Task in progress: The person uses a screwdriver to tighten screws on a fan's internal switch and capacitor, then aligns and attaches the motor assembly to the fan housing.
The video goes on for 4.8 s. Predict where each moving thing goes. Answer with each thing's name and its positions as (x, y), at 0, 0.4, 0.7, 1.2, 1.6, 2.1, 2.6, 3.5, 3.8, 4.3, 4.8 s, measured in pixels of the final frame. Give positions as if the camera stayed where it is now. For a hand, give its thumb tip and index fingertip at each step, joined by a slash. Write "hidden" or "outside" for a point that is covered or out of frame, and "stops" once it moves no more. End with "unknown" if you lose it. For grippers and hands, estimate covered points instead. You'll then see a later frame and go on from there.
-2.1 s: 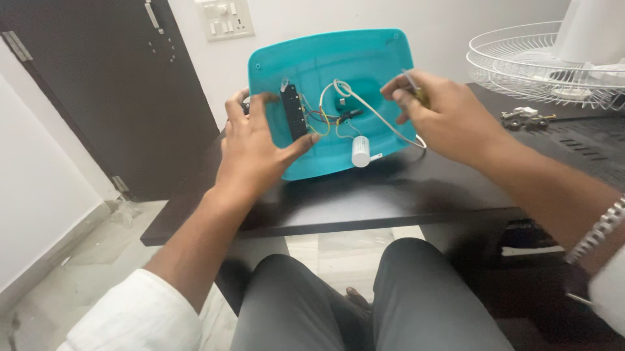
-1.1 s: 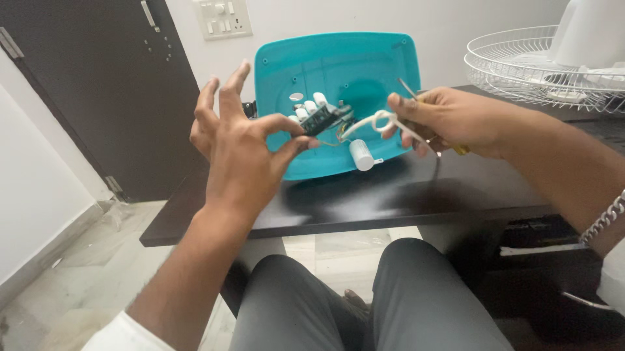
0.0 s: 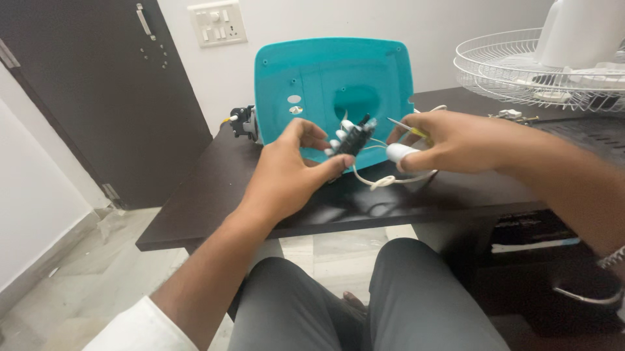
teal fan base housing: (334, 102) (334, 102) (334, 102) (315, 110) (279, 116) (273, 114) stops
push-button switch block: (353, 138) (354, 165) (255, 207) stops
white cylindrical capacitor: (401, 154) (314, 191) stops
yellow screwdriver: (415, 131) (424, 118) (444, 75) (438, 105) (455, 129) (486, 155) stops
black base cover plate: (591, 135) (591, 135) (591, 135) (591, 135) (591, 135) (591, 135) (593, 148) outside outside outside outside
left hand: (347, 162)/(319, 140) (347, 160)/(322, 136) (258, 95)/(225, 84) (254, 153)/(261, 146) (220, 148)/(233, 148) (216, 125)/(191, 101) (422, 75)/(419, 48) (474, 128)/(472, 104) (474, 138)/(471, 113) (466, 138)/(461, 115) (468, 139)/(463, 117)
right hand: (395, 167)/(394, 147) (391, 153)/(399, 140) (407, 99)/(428, 81) (414, 119)/(412, 112) (461, 140)/(439, 131) (462, 134)/(475, 123) outside outside outside outside outside

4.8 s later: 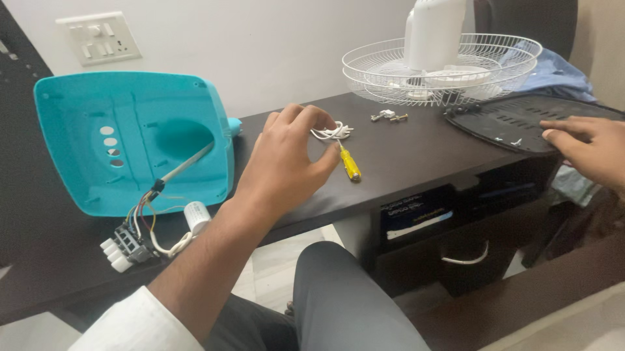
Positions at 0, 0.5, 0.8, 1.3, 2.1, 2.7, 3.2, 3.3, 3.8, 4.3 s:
teal fan base housing: (137, 143) (137, 143) (137, 143) (137, 143) (144, 148) (157, 159) (134, 146) (134, 146) (129, 150) (105, 153)
white power cord: (332, 132) (332, 132) (332, 132) (332, 132) (332, 132) (319, 137) (300, 140) stops
black base cover plate: (527, 123) (444, 120) (444, 120) hidden hidden hidden hidden hidden hidden hidden
left hand: (335, 148)/(330, 129) (280, 128)/(273, 108) (190, 110)/(179, 91) (69, 131)/(8, 116) (65, 117)/(117, 141) (74, 100)/(116, 120) (168, 159)/(71, 98) (178, 176)/(80, 107) (126, 193)/(123, 188) (58, 163)/(40, 129)
right hand: (547, 135)/(544, 126) (533, 81)/(532, 78) (431, 112)/(447, 111) (331, 134)/(338, 117) (388, 140)/(380, 141) (328, 142)/(334, 130) (281, 188)/(279, 160) (277, 202)/(274, 177) (353, 147)/(364, 139) (384, 136)/(386, 123)

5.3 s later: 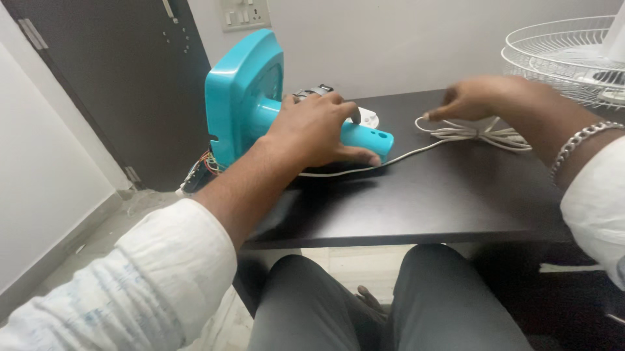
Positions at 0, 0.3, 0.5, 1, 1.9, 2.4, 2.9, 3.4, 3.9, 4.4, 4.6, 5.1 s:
teal fan base housing: (257, 110) (265, 109) (269, 106) (275, 102) (269, 107) (269, 107) (269, 107) (270, 106) (253, 103) (252, 97) (255, 101) (266, 93)
white power cord: (478, 135) (484, 140) (477, 147) (473, 154) (229, 174) (184, 164) (213, 155) stops
fan motor assembly: (320, 95) (320, 95) (320, 95) (320, 95) (320, 95) (320, 95) (320, 95) (322, 98) (345, 100) (436, 112) (449, 119) (447, 122)
left hand: (375, 170)/(350, 120) (375, 173)/(361, 120) (372, 169)/(367, 119) (379, 172)/(371, 116) (305, 139)/(315, 146) (196, 124)/(140, 140) (253, 149)/(206, 125) (270, 100)/(237, 74) (246, 99)/(216, 71) (241, 92)/(211, 70) (243, 90)/(211, 71) (247, 67)/(196, 24)
right hand: (427, 120)/(449, 105) (437, 125)/(456, 123) (441, 118)/(448, 121) (459, 155)/(468, 138) (370, 103)/(370, 107) (367, 93)/(372, 89) (340, 103)/(337, 68) (336, 123)/(320, 88) (339, 112)/(341, 78) (398, 102)/(435, 90) (405, 110)/(447, 86) (397, 106)/(440, 94)

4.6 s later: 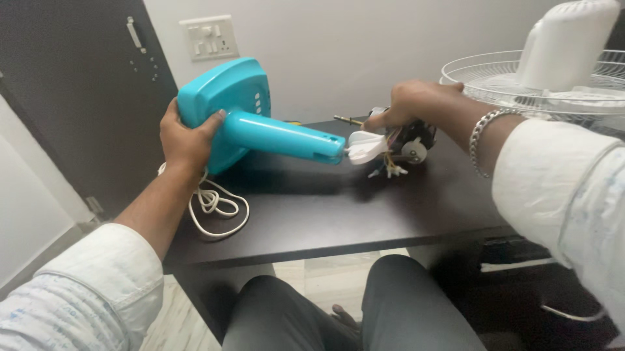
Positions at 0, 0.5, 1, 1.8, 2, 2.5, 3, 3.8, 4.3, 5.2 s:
fan motor assembly: (402, 137) (401, 139) (390, 148) (390, 148) (390, 148) (390, 148) (390, 148) (391, 134) (391, 135) (403, 134)
left hand: (223, 113)/(193, 96) (227, 93)/(181, 56) (328, 122)/(324, 118) (325, 120)/(319, 118) (325, 119)/(320, 118) (324, 119)/(319, 118) (323, 120)/(318, 119) (328, 134)/(313, 138) (331, 134)/(305, 150) (354, 138)/(331, 146)
right hand: (368, 130)/(403, 110) (360, 126)/(397, 116) (347, 115)/(365, 117) (354, 121)/(368, 123) (357, 119)/(370, 122) (358, 119)/(371, 122) (360, 122)/(370, 125) (385, 124)/(402, 109) (389, 138)/(409, 115) (396, 118)/(419, 93)

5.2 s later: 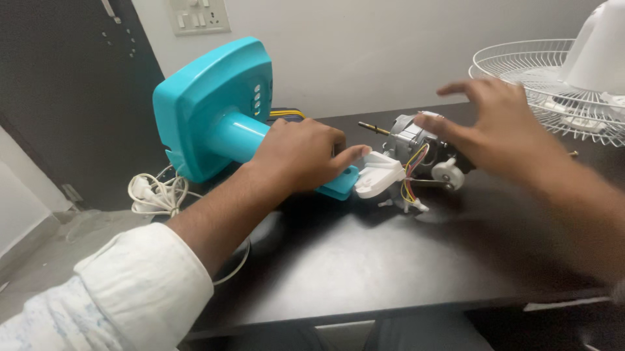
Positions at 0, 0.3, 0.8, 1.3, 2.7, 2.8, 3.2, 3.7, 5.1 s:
teal fan base housing: (223, 119) (223, 119) (223, 123) (218, 123) (204, 118) (202, 118) (198, 118) (211, 116) (234, 122)
fan motor assembly: (422, 149) (422, 149) (427, 153) (429, 148) (443, 110) (444, 109) (451, 107) (453, 110) (449, 141)
left hand: (365, 152)/(336, 159) (361, 182)/(337, 157) (341, 205)/(333, 152) (344, 191)/(332, 144) (362, 130)/(327, 92) (362, 129)/(325, 90) (364, 141)/(329, 84) (361, 152)/(339, 94) (331, 209)/(346, 158)
right hand: (416, 128)/(442, 97) (416, 99)/(434, 94) (423, 119)/(438, 142) (416, 134)/(420, 145) (443, 92)/(436, 90) (445, 90)/(441, 87) (448, 93)/(457, 70) (457, 95)/(451, 78) (430, 105)/(461, 79)

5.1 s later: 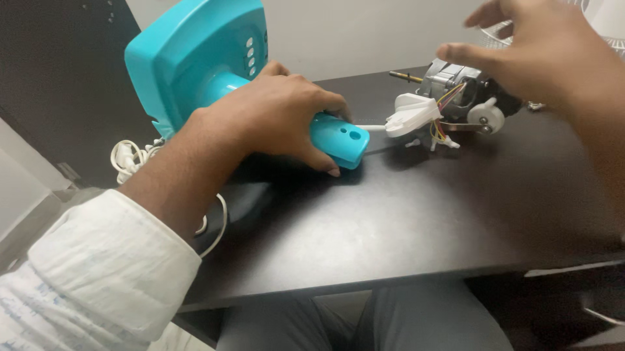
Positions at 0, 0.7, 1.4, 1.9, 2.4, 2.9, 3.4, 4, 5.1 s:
teal fan base housing: (211, 80) (195, 91) (197, 95) (197, 95) (197, 92) (196, 89) (196, 90) (198, 83) (198, 81)
small white plastic clamp: hidden (557, 103) (557, 103) (557, 103) (557, 103) (557, 103) (557, 103) (557, 103) (604, 23)
left hand: (330, 179)/(345, 122) (339, 145)/(334, 96) (347, 137)/(345, 83) (348, 135)/(343, 80) (346, 134)/(342, 81) (347, 135)/(343, 84) (348, 136)/(342, 85) (349, 136)/(343, 83) (351, 134)/(345, 81)
right hand: (441, 56)/(479, 22) (373, 139)/(366, 132) (380, 109)/(372, 124) (383, 107)/(374, 123) (380, 110)/(368, 114) (382, 107)/(370, 121) (379, 110)/(377, 133) (595, 68)/(592, 60) (572, 51)/(572, 36)

